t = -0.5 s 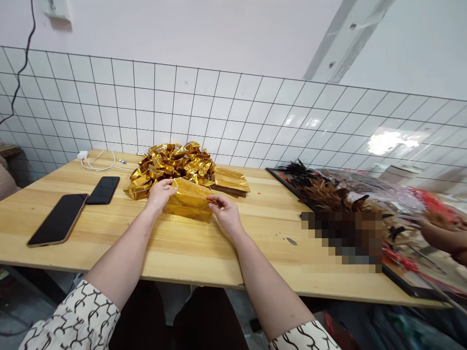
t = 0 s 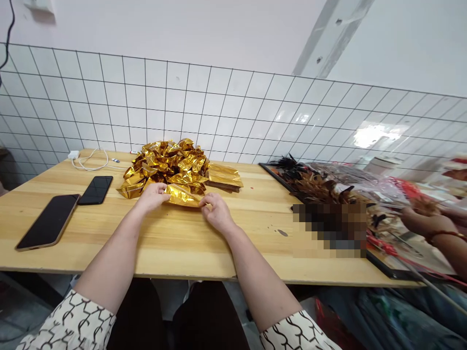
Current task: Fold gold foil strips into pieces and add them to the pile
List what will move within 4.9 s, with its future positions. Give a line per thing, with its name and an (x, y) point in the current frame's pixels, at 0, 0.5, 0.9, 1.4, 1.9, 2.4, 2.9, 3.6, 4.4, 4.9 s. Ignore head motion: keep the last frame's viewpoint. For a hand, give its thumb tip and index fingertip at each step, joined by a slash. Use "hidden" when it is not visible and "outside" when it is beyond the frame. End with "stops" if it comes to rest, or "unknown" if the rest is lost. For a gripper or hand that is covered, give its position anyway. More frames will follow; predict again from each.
gold foil sheet with paper backing: (183, 196) (178, 216) (184, 217) (188, 217) (183, 218) (183, 214) stops
left hand: (173, 197)/(174, 192) (169, 208)/(170, 202) (171, 209)/(175, 207) (183, 213)/(181, 214) (180, 213)/(179, 214) (174, 211)/(174, 212) (194, 234)/(186, 212) (193, 236)/(191, 209) (183, 227)/(173, 208) (169, 210)/(171, 212)
right hand: (202, 206)/(197, 208) (193, 217)/(196, 219) (195, 217)/(197, 220) (195, 210)/(194, 213) (185, 211)/(186, 214) (190, 210)/(191, 212) (191, 208)/(191, 209) (169, 216)/(174, 204) (186, 218)/(190, 208) (196, 212)/(193, 209)

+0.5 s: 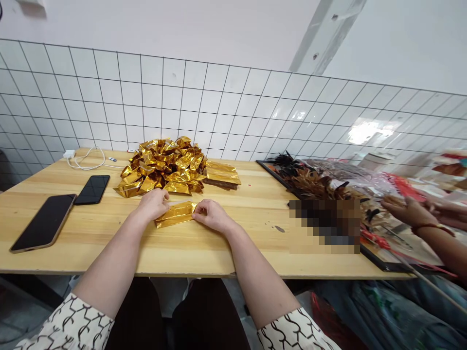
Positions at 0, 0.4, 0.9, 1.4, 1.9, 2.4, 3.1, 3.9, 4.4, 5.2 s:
gold foil sheet with paper backing: (177, 214) (183, 215) (187, 215) (181, 216) (182, 212) stops
left hand: (167, 207)/(169, 201) (169, 207)/(173, 205) (181, 211)/(180, 212) (178, 211)/(177, 212) (172, 209)/(172, 210) (192, 232)/(184, 210) (191, 233)/(189, 207) (181, 225)/(172, 206) (167, 208)/(169, 210) (163, 209)/(169, 201)
right hand: (192, 214)/(194, 217) (193, 215)/(196, 217) (193, 208)/(192, 211) (184, 209)/(184, 212) (189, 208)/(190, 210) (189, 206)/(189, 207) (167, 215)/(172, 202) (185, 216)/(189, 206) (194, 210)/(191, 207) (202, 213)/(194, 200)

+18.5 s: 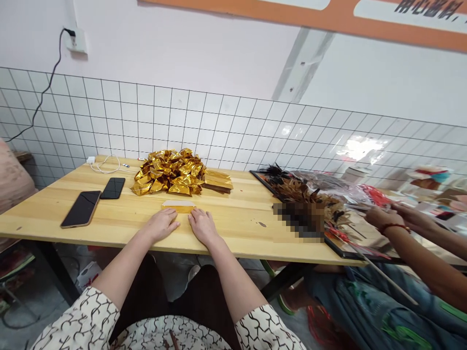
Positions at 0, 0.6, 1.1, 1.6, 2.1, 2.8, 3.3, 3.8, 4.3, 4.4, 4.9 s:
left hand: (178, 222)/(179, 215) (174, 218)/(175, 216) (166, 215)/(169, 213) (165, 211)/(168, 210) (167, 204)/(169, 206) (169, 205)/(166, 204) (165, 202)/(164, 203) (172, 206)/(173, 210) (172, 209)/(172, 212) stops
right hand: (188, 214)/(187, 215) (185, 214)/(184, 209) (182, 215)/(180, 209) (170, 212)/(169, 211) (171, 212)/(169, 211) (171, 212)/(166, 210) (173, 214)/(167, 215) (175, 214)/(170, 213) (194, 212)/(190, 209) (194, 213)/(190, 210) (195, 214)/(191, 204)

